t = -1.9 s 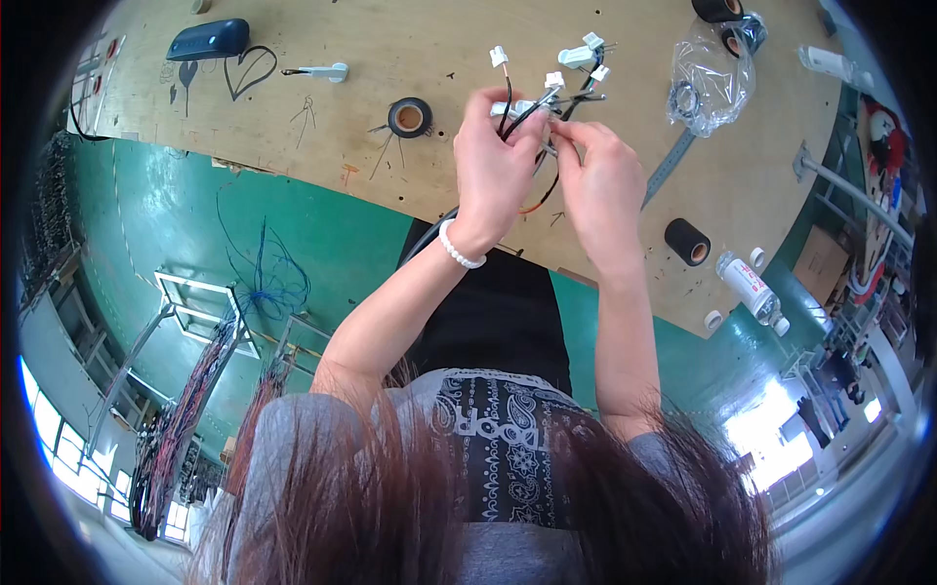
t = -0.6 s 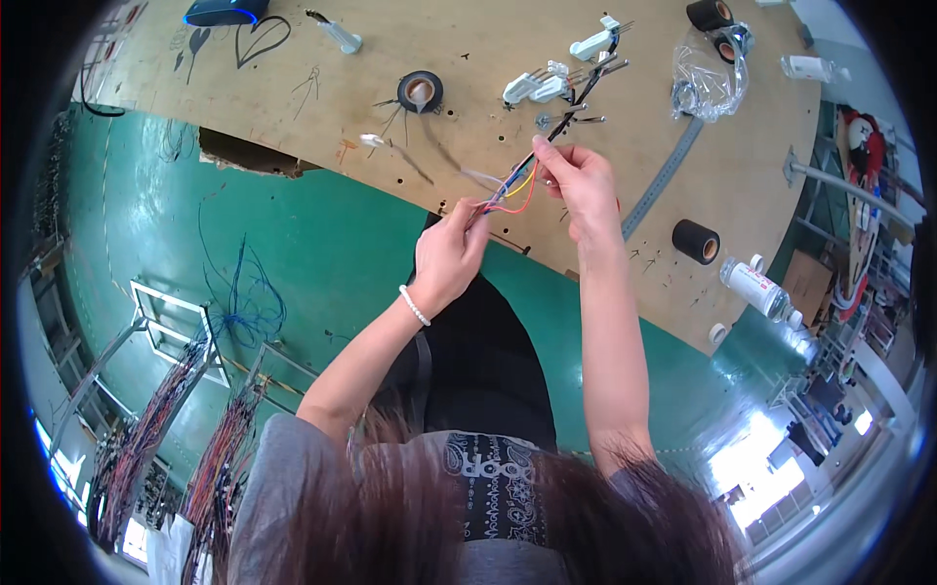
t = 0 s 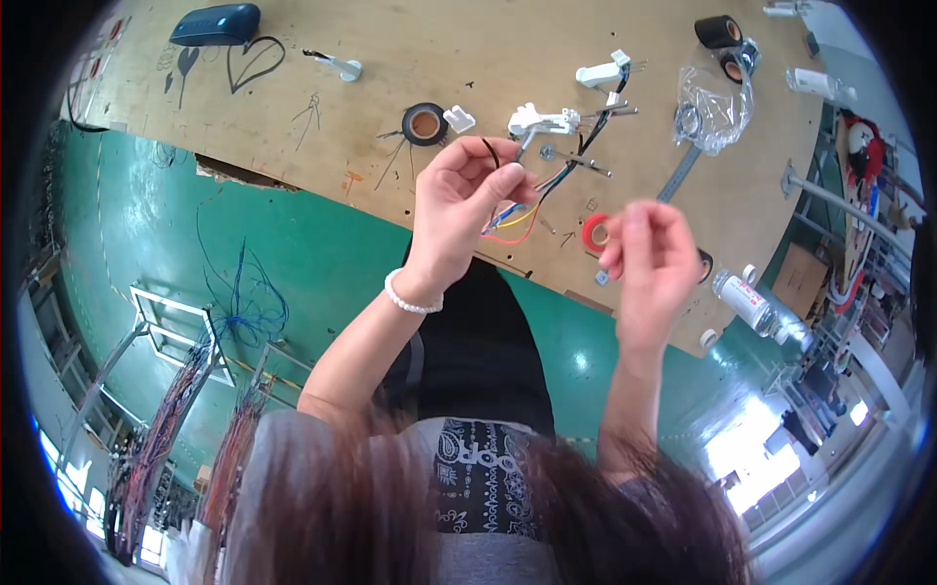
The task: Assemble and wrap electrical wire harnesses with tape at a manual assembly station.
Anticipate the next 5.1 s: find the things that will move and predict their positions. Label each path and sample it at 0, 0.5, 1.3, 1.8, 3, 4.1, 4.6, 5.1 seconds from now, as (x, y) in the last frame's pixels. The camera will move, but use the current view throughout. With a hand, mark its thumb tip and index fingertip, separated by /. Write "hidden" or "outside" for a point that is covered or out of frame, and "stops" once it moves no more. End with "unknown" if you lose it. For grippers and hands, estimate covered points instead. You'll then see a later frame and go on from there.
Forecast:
wire harness with white connectors and black sleeve: (515, 209) (559, 175) (571, 178) (562, 171) (560, 177) (542, 179) (515, 220) (494, 217)
left hand: (514, 168)/(513, 153) (560, 184)/(553, 180) (563, 142)/(560, 154) (599, 213)/(594, 203) (555, 199)/(546, 190) (534, 175)/(522, 165) (559, 162)/(561, 180) (564, 157)/(560, 178)
right hand: (613, 200)/(612, 188) (601, 152)/(607, 144) (560, 117)/(559, 111) (614, 175)/(616, 142) (603, 170)/(601, 150) (536, 182)/(533, 191) (493, 239)/(491, 226) (448, 265)/(436, 271)

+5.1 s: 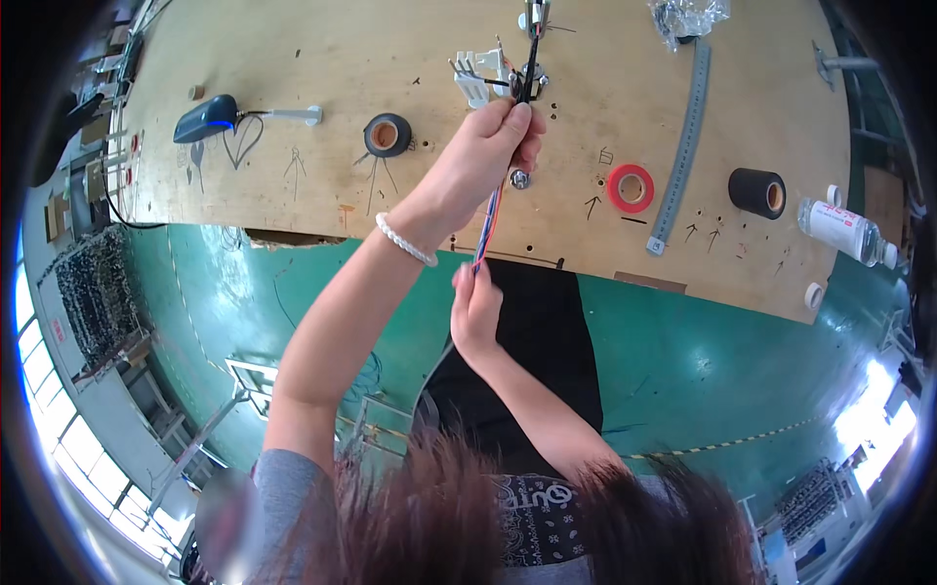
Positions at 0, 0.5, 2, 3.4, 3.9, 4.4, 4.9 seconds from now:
wire harness with white connectors and black sleeve: (493, 205) (484, 229) (488, 246) (489, 237) (536, 111) (519, 115) (478, 235)
narrow black electrical tape roll: (387, 135) (387, 135) (354, 129) (464, 107) (490, 97) (564, 127) (543, 117)
left hand: (530, 105)/(541, 132) (528, 108)/(535, 140) (525, 107)/(546, 109) (549, 147)/(543, 134) (504, 113)/(545, 156) (515, 124)/(535, 155) (540, 130)/(537, 126)
right hand: (471, 274)/(464, 285) (465, 247)/(468, 229) (388, 146)/(400, 125) (506, 133)/(497, 109) (549, 139)/(540, 125) (565, 152)/(582, 126) (466, 129)/(450, 107)

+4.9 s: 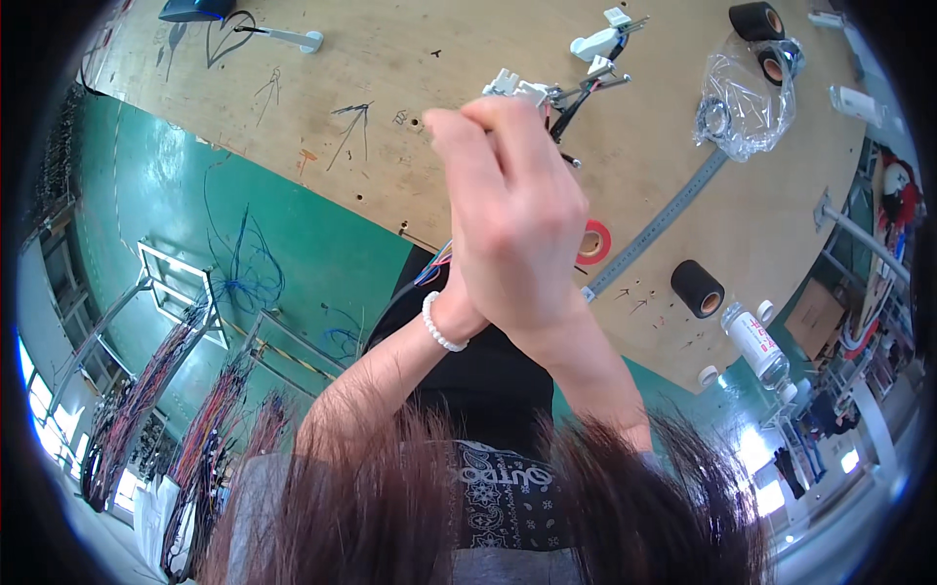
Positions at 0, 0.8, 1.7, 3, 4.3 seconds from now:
wire harness with white connectors and black sleeve: (439, 262) (547, 132) (436, 268) (418, 282) (521, 181)
narrow black electrical tape roll: (542, 177) (516, 164) (491, 177) (465, 153) (501, 232)
left hand: (539, 188)/(537, 175) (543, 214)/(531, 187) (544, 232)/(535, 200) (529, 211)/(510, 210) (497, 231)/(493, 222)
right hand: (471, 159)/(467, 134) (529, 181)/(522, 148) (505, 192)/(507, 174) (469, 191)/(503, 161) (481, 250)/(494, 210)

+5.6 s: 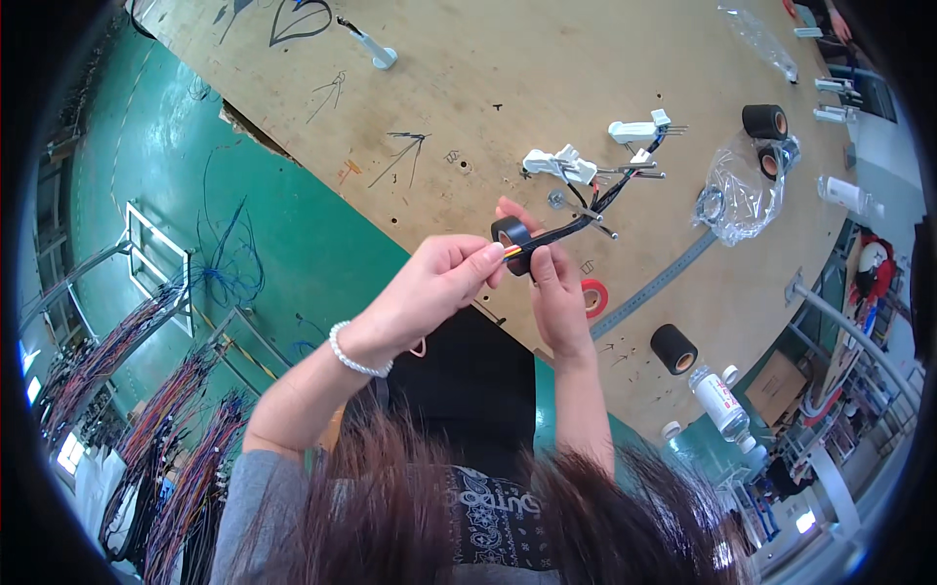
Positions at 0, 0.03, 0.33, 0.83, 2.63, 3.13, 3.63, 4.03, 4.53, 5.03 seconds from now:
wire harness with white connectors and black sleeve: (527, 246) (525, 244) (514, 242) (509, 254) (460, 294) (403, 359) (315, 446) (286, 476) (321, 438) (352, 444)
narrow black electrical tape roll: (512, 241) (511, 242) (522, 281) (500, 238) (505, 229) stops
left hand: (501, 250)/(494, 290) (499, 247)/(490, 284) (489, 249)/(480, 263) (497, 263)/(483, 281) (342, 445)/(339, 441) (290, 464)/(294, 459) (279, 480)/(291, 484) (267, 489)/(270, 491) (273, 499)/(273, 495) (286, 495)/(286, 493)
right hand: (541, 241)/(508, 225) (540, 241)/(507, 225) (537, 277)/(518, 268) (512, 241)/(505, 194) (430, 324)/(415, 327) (532, 243)/(507, 244) (331, 444)/(325, 430) (276, 486)/(275, 478) (277, 486)/(275, 479) (397, 393)/(371, 379)

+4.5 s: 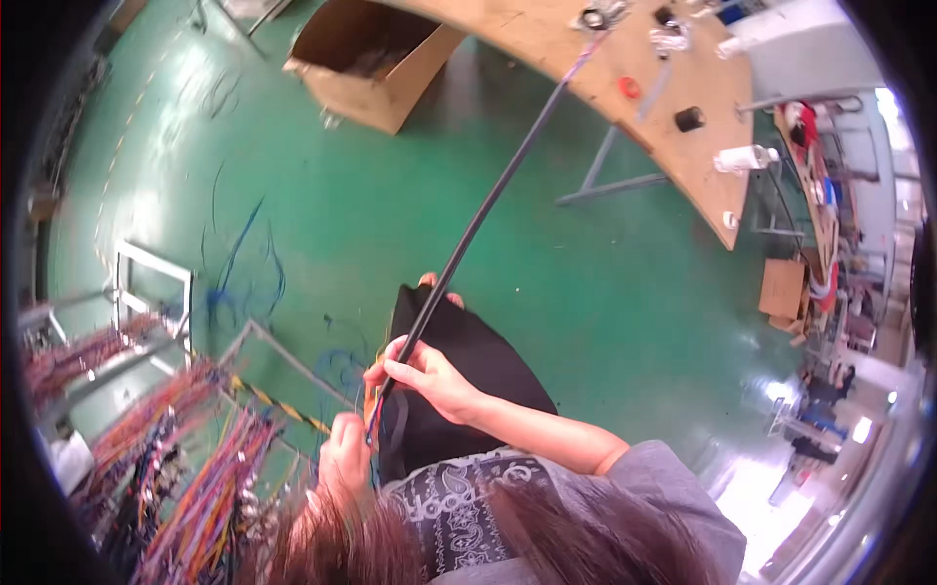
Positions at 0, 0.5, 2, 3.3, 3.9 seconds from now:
wire harness with white connectors and black sleeve: (486, 205) (537, 174) (583, 50) (592, 31) (586, 36)
narrow black electrical tape roll: (593, 19) (593, 19) (593, 19) (593, 19) (607, 31)
left hand: (365, 439)/(367, 427) (380, 448)/(382, 438) (584, 46)/(584, 62) (589, 30)/(590, 35) (590, 36)/(579, 42)
right hand: (395, 355)/(385, 358) (568, 110)/(543, 109) (573, 57)/(562, 58) (605, 41)/(598, 44) (609, 28)/(614, 21)

